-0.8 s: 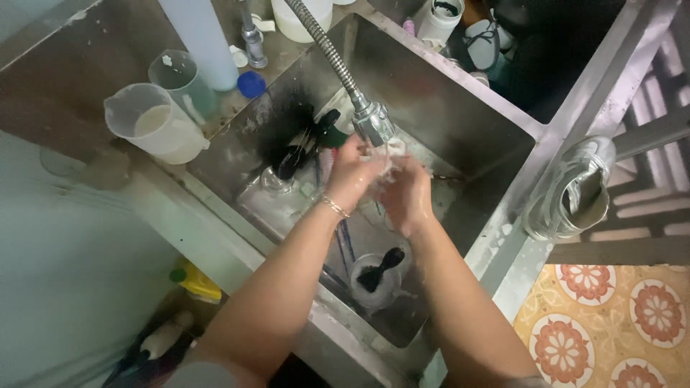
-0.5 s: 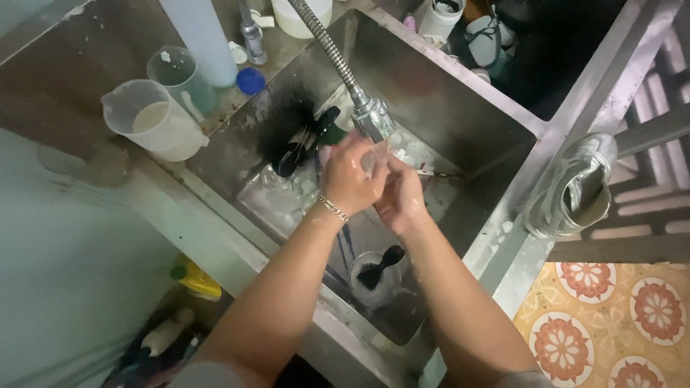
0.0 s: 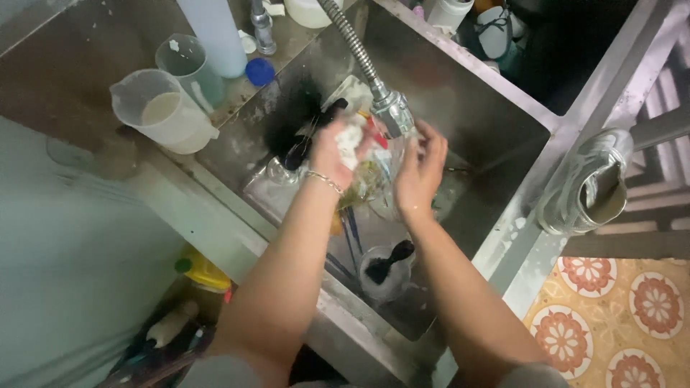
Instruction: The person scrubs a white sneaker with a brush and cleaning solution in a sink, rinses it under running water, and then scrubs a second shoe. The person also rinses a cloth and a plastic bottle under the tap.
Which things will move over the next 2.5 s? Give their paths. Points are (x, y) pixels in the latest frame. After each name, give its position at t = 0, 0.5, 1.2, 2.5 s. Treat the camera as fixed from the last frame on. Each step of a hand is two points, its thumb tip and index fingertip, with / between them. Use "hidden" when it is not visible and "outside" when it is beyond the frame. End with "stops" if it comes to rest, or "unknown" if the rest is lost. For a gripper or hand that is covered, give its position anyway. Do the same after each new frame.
white wadded cloth: (348, 144) (321, 128) (394, 184) (419, 165)
clear plastic bottle of yellow soap: (369, 179) (369, 179) (510, 128) (474, 146)
left hand: (352, 113)/(359, 120) (303, 104)/(323, 108) (394, 157)/(402, 159) (416, 151)/(419, 180)
right hand: (406, 148)/(413, 126) (343, 177)/(340, 184) (480, 125)/(491, 119) (473, 137)/(482, 143)

